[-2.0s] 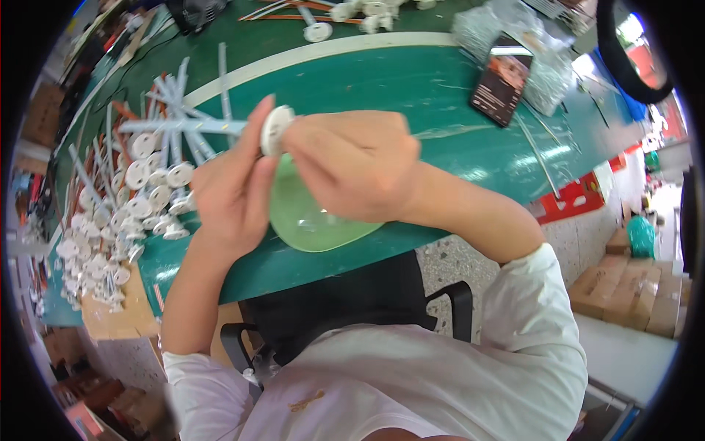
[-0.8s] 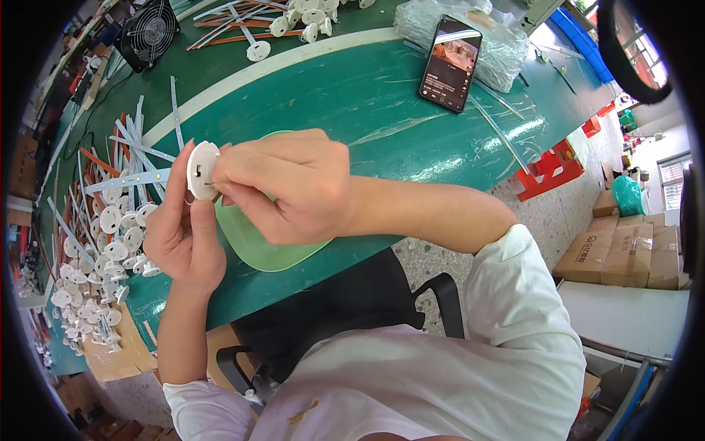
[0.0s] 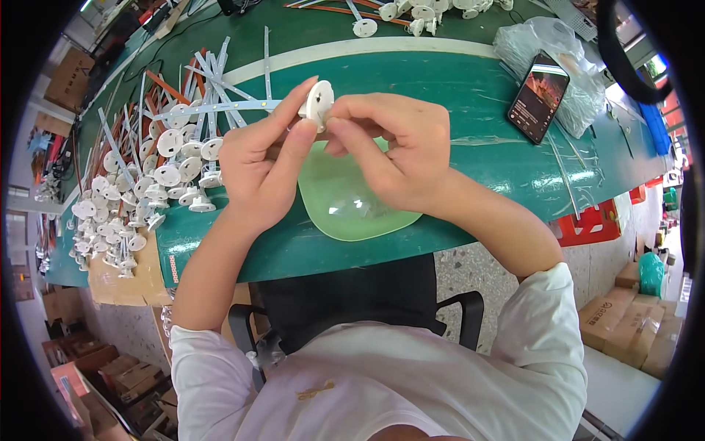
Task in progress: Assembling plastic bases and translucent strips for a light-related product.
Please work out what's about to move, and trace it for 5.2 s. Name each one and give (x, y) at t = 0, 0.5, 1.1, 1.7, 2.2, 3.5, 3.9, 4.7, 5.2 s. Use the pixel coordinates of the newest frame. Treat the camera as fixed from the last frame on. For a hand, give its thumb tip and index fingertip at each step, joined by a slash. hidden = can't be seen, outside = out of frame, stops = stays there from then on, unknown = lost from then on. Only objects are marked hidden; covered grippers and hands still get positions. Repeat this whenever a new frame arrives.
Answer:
LED strip with round white base: (317, 105) (309, 108) (301, 117) (297, 112) (270, 114) hidden hidden hidden hidden
LED strip with round white base: (365, 28) (365, 28) (365, 28) (365, 28) (357, 21) (313, 98) (281, 108) (281, 127) (305, 126)
left hand: (309, 124)/(307, 80) (304, 131)/(311, 90) (305, 129)/(312, 91) (298, 121)/(305, 90) (273, 118)/(271, 106) (307, 123)/(305, 63) (308, 147)/(306, 95) (294, 123)/(303, 94) (314, 132)/(324, 103)
right hand: (341, 124)/(333, 118) (335, 133)/(330, 122) (343, 140)/(329, 131) (338, 142)/(327, 131) (355, 60)/(368, 41) (336, 103)/(322, 87) (324, 146)/(308, 135) (337, 190)/(324, 159) (366, 209)/(358, 212)

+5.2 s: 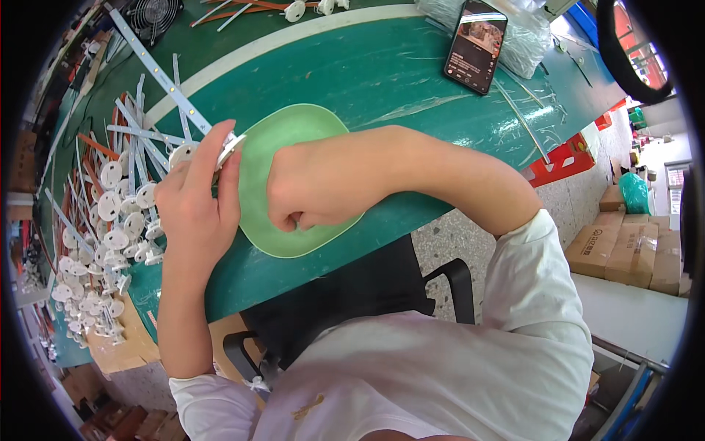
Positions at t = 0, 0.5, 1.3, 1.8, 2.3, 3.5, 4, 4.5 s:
LED strip with round white base: (229, 149) (233, 150) (241, 161) (217, 156) (203, 128) (204, 134) (220, 113) (219, 116)
left hand: (235, 156)/(234, 123) (241, 159)/(239, 127) (251, 177)/(249, 140) (237, 162)/(229, 131) (230, 140)/(215, 105) (239, 138)/(222, 112) (226, 137)/(213, 86) (230, 144)/(209, 95)
right hand: (311, 218)/(305, 222) (307, 226)/(289, 217) (305, 222)/(308, 218) (276, 192)/(268, 186) (255, 125)/(251, 120) (263, 129)/(242, 123) (258, 98)/(254, 92) (252, 126)/(236, 121)

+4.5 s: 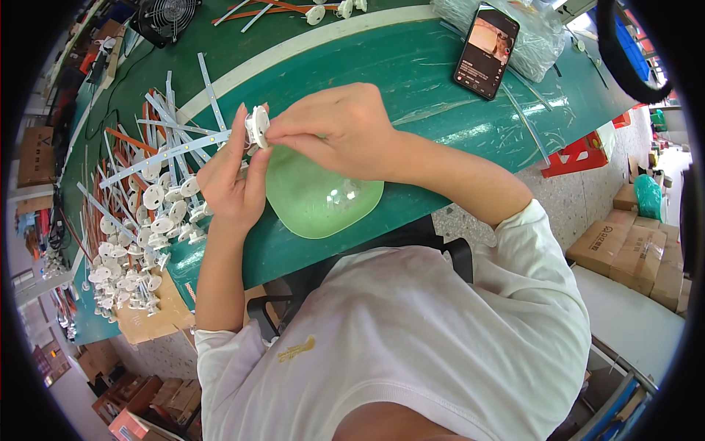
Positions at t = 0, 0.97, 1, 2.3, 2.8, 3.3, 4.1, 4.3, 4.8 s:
LED strip with round white base: hidden hidden hidden outside (277, 120) (274, 141) (262, 131) (280, 138) (286, 142)
left hand: (266, 145)/(246, 105) (269, 146)/(252, 108) (268, 145)/(252, 107) (215, 128)/(204, 144) (278, 145)/(252, 95) (283, 150)/(283, 121) (269, 136)/(265, 107) (286, 144)/(286, 116) (292, 147)/(293, 120)
right hand: (287, 136)/(273, 133) (280, 140)/(273, 130) (278, 140)/(270, 130) outside (286, 128)/(294, 111) (297, 140)/(287, 134) (318, 139)/(315, 121) (330, 193)/(311, 177) (341, 184)/(344, 183)

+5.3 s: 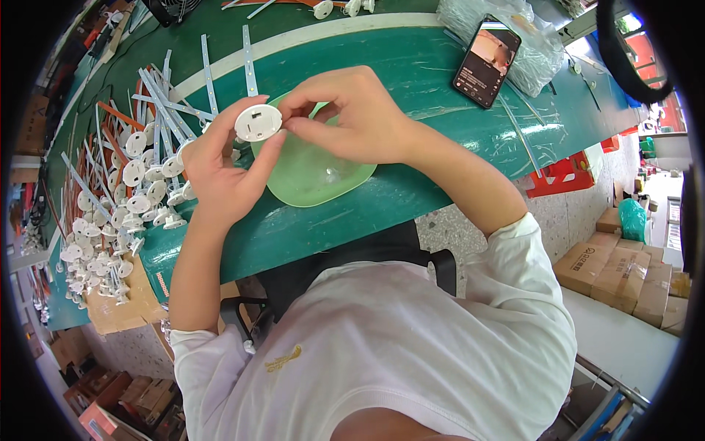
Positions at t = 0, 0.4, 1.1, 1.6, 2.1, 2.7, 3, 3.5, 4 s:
LED strip with round white base: (258, 122) (256, 123) (246, 131) (244, 122) (238, 115) (279, 109) (271, 110) stops
left hand: (277, 134)/(265, 97) (275, 133)/(263, 100) (270, 135)/(255, 107) (271, 125)/(252, 101) (266, 124)/(246, 90) (278, 133)/(268, 89) (272, 134)/(264, 93) stops
right hand: (299, 125)/(286, 118) (293, 118)/(281, 105) (288, 128)/(283, 107) (289, 118)/(288, 110) (294, 113)/(291, 103) (300, 120)/(297, 116) (292, 125)/(289, 120) (290, 125)/(291, 117) (296, 125)/(285, 118)

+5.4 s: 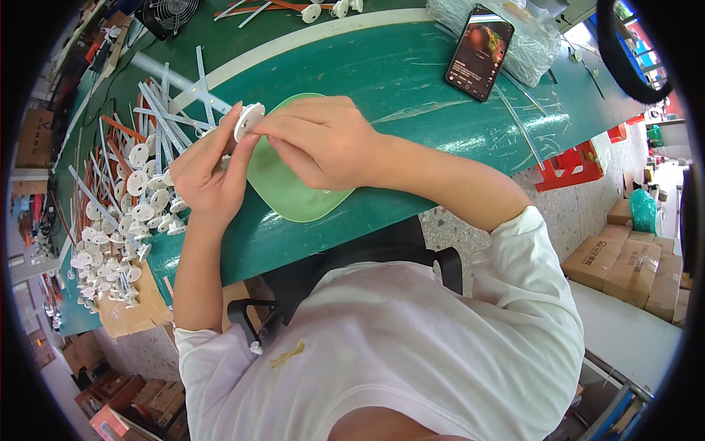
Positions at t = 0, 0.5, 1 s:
LED strip with round white base: (249, 121) (226, 113) (231, 120)
left hand: (253, 135)/(240, 104) (227, 121)/(225, 95) (233, 130)/(228, 101)
right hand: (276, 141)/(262, 130) (305, 114)/(303, 99) (294, 103)/(293, 88)

